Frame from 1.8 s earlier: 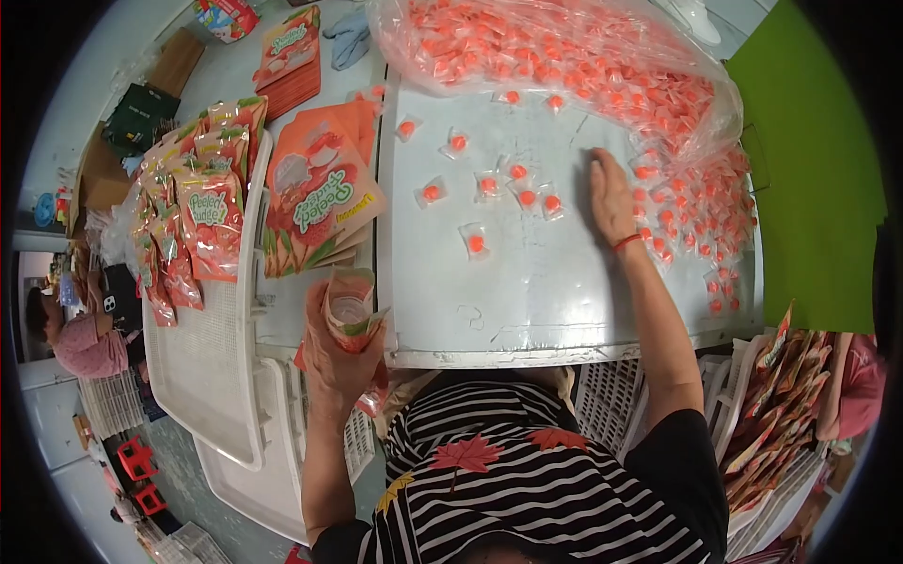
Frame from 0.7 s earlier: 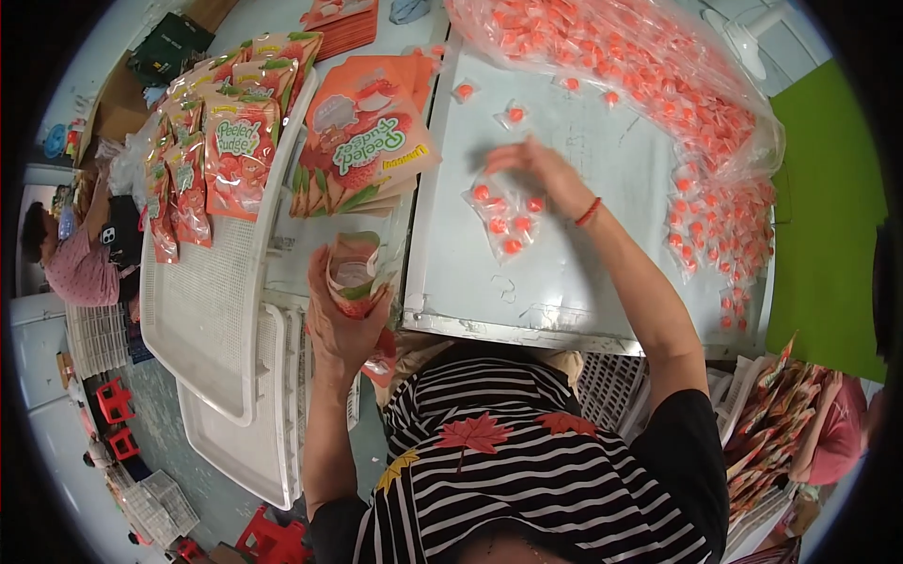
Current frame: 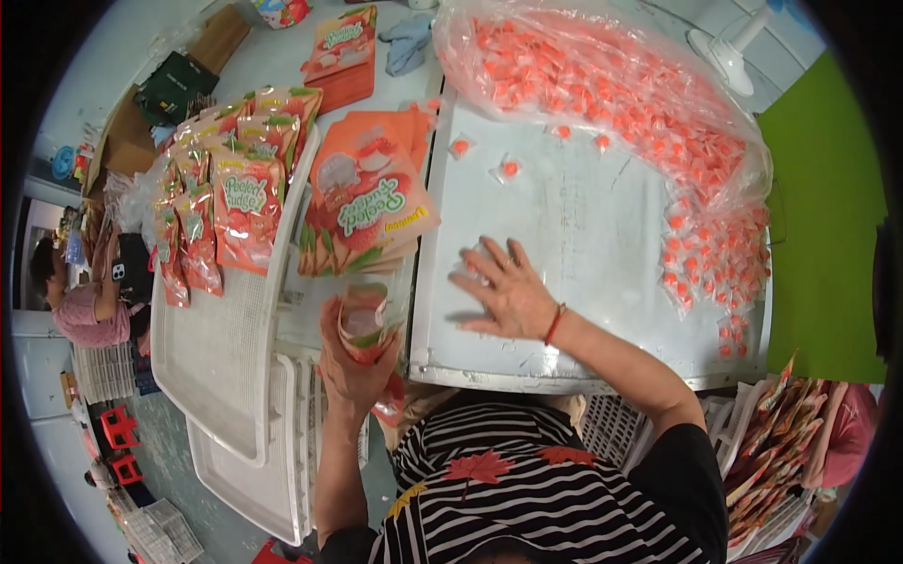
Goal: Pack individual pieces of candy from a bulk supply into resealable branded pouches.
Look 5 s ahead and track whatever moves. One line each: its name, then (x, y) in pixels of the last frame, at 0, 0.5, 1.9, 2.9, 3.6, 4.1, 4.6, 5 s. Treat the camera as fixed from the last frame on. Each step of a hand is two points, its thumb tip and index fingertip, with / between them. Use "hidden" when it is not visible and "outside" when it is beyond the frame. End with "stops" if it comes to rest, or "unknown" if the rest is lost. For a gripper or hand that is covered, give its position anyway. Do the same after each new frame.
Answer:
orange Peeled Fudge pouch: (367, 324) (355, 318) (346, 321) (357, 316) (354, 320) (352, 322) (382, 306) (411, 273)
right hand: (467, 323)/(458, 275) (566, 123)/(579, 101) (455, 171)/(446, 154) (534, 155)/(538, 133) (554, 119)/(549, 114) (500, 165)/(490, 146) (480, 220)/(466, 196) (505, 186)/(512, 182)

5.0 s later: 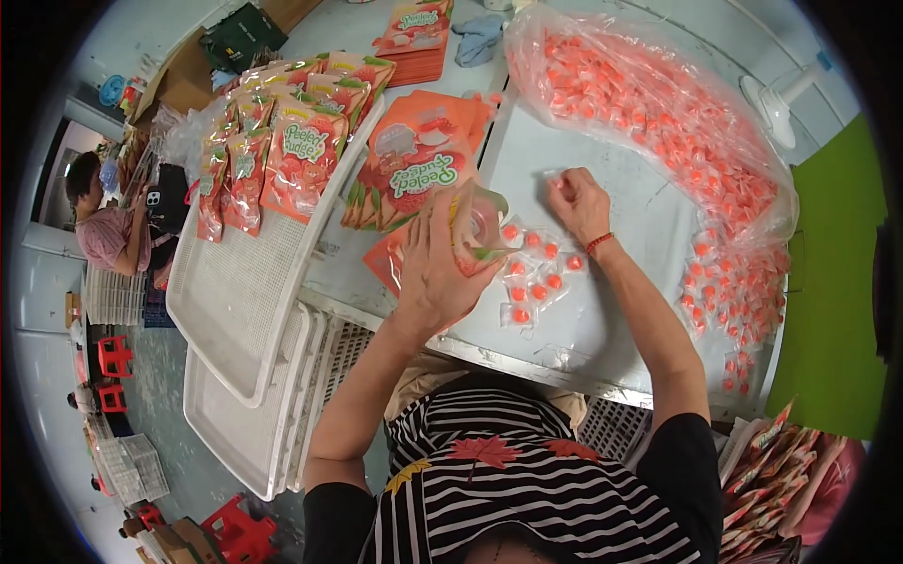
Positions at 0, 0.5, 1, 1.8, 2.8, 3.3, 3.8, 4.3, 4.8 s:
orange Peeled Fudge pouch: (454, 240) (463, 234) (468, 234) (467, 239) (468, 241) (496, 245) (506, 247) (469, 300) (479, 277)
left hand: (496, 261)/(459, 186) (509, 250)/(466, 183) (504, 251)/(470, 185) (520, 261)/(482, 192) (519, 294)/(433, 189) (521, 347)/(472, 177) (489, 360)/(468, 210) (415, 327)/(428, 311) (449, 326)/(476, 307)
right hand: (550, 185)/(557, 184) (508, 157)/(511, 168) (509, 206)/(517, 204) (485, 169)/(492, 164) (474, 284)/(488, 256) (474, 298)/(501, 285) (507, 326)/(509, 310) (537, 314)/(534, 308) (517, 321)/(531, 272)

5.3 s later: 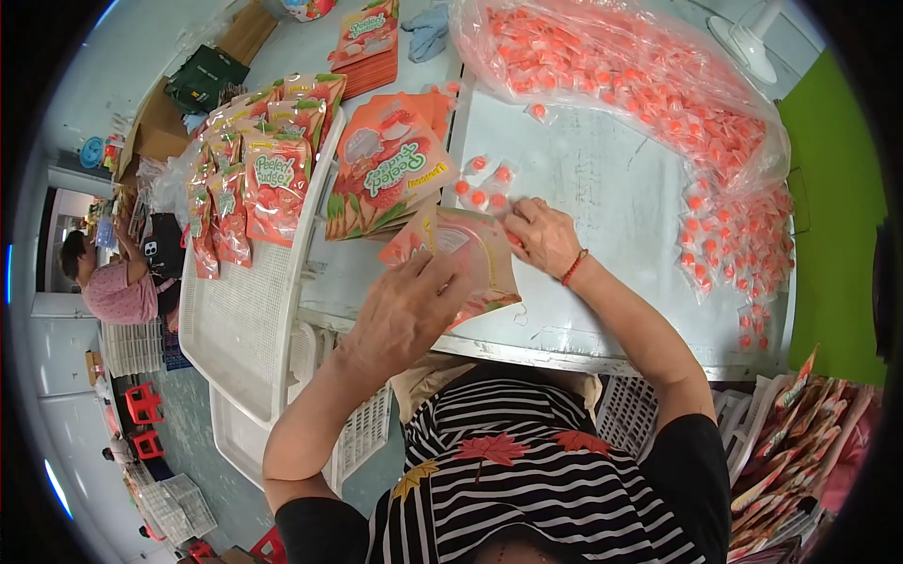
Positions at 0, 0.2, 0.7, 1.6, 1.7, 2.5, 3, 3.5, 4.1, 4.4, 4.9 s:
orange Peeled Fudge pouch: (463, 261) (468, 253) (454, 246) (360, 264) (377, 259) (452, 233) (434, 252) (443, 254) (450, 290) (460, 294) (460, 283)
bunch of wrapped orange candies: (518, 237) (565, 176) (472, 216) hidden hidden hidden hidden hidden hidden hidden hidden
left hand: (450, 302)/(460, 283) (465, 285)/(472, 271) (466, 270)/(471, 253) (354, 305)/(344, 293) (374, 301)/(365, 289) (426, 271)/(443, 248) (408, 288)/(413, 269) (432, 288)/(434, 261) (431, 253)/(447, 240) (443, 254)/(458, 244) (437, 243)/(454, 229)
right hand: (508, 233)/(505, 218) (535, 171)/(530, 171) (489, 184)/(474, 163) (468, 218)/(471, 202) (482, 198)/(489, 196) (484, 135)/(454, 177) (527, 245)/(522, 229) (472, 287)/(478, 261) (501, 320)/(501, 283) (506, 324)/(503, 299) (510, 307)/(495, 273)

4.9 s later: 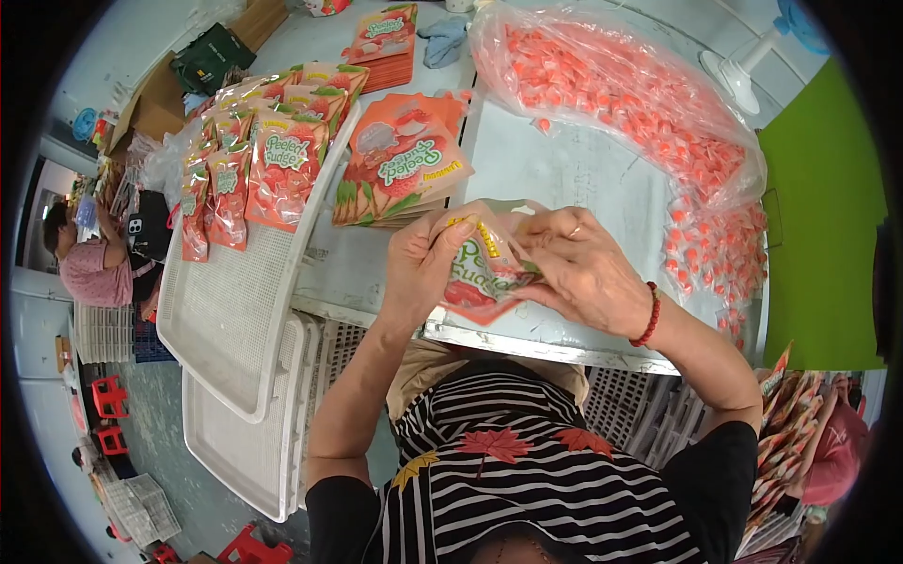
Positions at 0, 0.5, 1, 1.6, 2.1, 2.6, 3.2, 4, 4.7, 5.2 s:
orange Peeled Fudge pouch: (483, 264) (503, 260) (502, 264) (501, 269) (457, 259) (295, 255) (256, 174) (248, 190) stops
orange Peeled Fudge pouch: (404, 158) (404, 158) (404, 158) (404, 158) (404, 158) (404, 158) (404, 158) (409, 152) (470, 152) (487, 172)
left hand: (466, 224)/(479, 214) (484, 240)/(495, 227) (479, 225)/(491, 214) (498, 234)/(503, 228) (455, 223)/(464, 211) (299, 206)/(311, 199) (297, 213)/(254, 201) (433, 200)/(427, 175) (486, 219)/(465, 213) (527, 230)/(532, 215)
right hand: (527, 290)/(518, 255) (545, 244)/(554, 229) (542, 244)/(550, 232) (521, 255)/(536, 248) (527, 263)/(540, 253) (411, 240)/(413, 238) (285, 157)/(290, 151) (483, 298)/(475, 292) (492, 215)/(498, 205) (533, 230)/(534, 239)

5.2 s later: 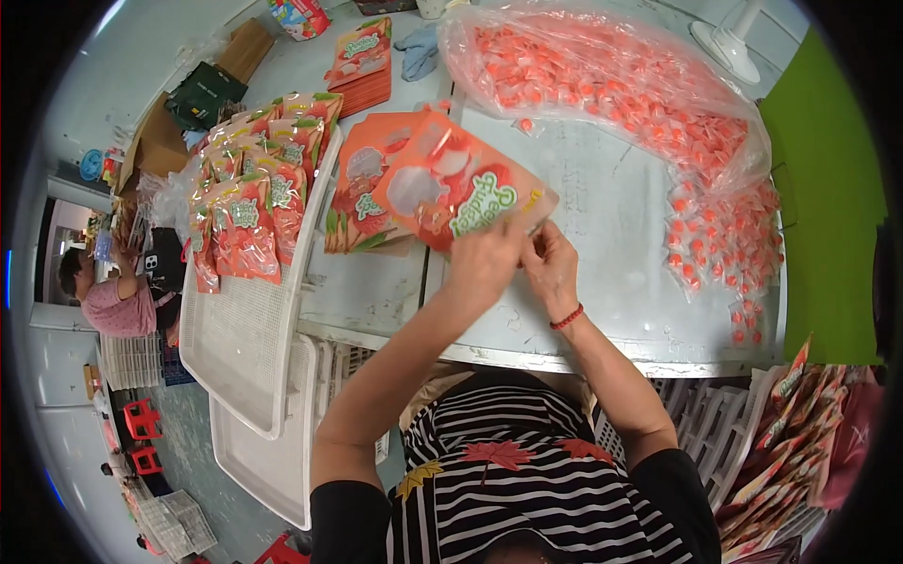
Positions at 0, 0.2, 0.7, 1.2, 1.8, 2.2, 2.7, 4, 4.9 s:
orange Peeled Fudge pouch: (463, 186) (500, 193) (515, 201) (528, 244) (549, 236) (535, 244) (534, 275) (474, 293) (423, 305)
bunch of wrapped orange candies: hidden hidden hidden hidden hidden hidden (696, 265) (680, 250) (607, 246)
left hand: (510, 240)/(512, 225) (522, 239)/(530, 222) (538, 257)/(552, 230) (567, 326)/(588, 238) (575, 311)/(590, 295) (548, 316)/(557, 303) (558, 342)/(581, 236) (482, 283)/(449, 218) (429, 300)/(385, 244)
right hand: (520, 237)/(523, 246) (543, 236)/(554, 243) (547, 251)/(536, 249) (567, 233)/(538, 234) (568, 240)/(546, 230) (556, 242)/(536, 234) (531, 250)/(508, 244) (643, 249)/(666, 226) (676, 271)/(679, 256)

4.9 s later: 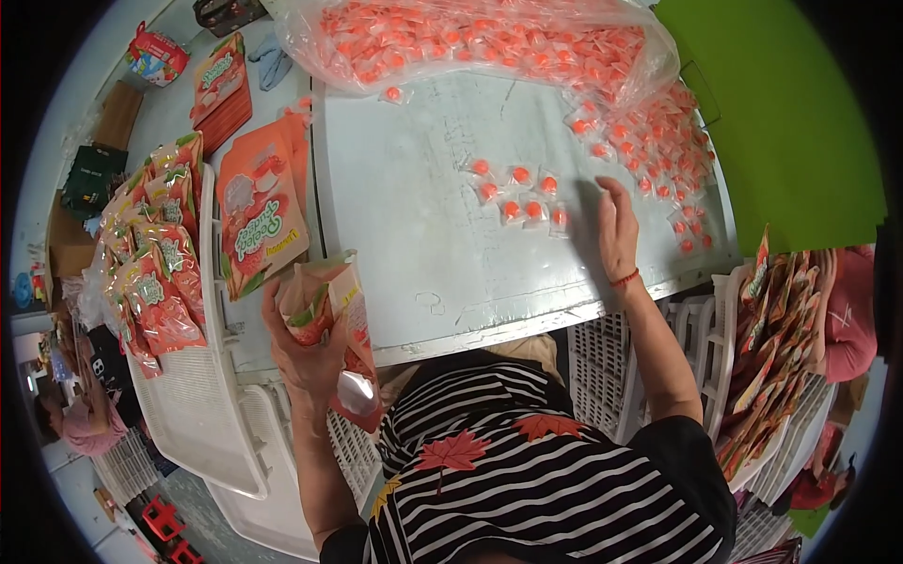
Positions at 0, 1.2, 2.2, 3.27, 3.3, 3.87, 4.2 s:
orange Peeled Fudge pouch: (332, 327) (331, 307) (341, 325) (345, 305) (342, 304) (351, 310) (357, 312)
bunch of wrapped orange candies: (516, 193) (401, 235) stops
bunch of wrapped orange candies: hidden hidden (544, 206) (480, 181) (474, 182) (428, 196) (433, 187)
left hand: (341, 315)/(275, 275) (341, 306)/(275, 260) (347, 320)/(290, 276) (348, 298)/(295, 251) (347, 299)/(293, 251) (363, 308)/(305, 258) (368, 307)/(305, 261)
right hand: (600, 199)/(599, 182) (392, 249)/(387, 214) (665, 202)/(644, 188) (452, 198)/(466, 163) (445, 197)/(459, 165) (404, 203)/(417, 183) (420, 188)/(424, 161)

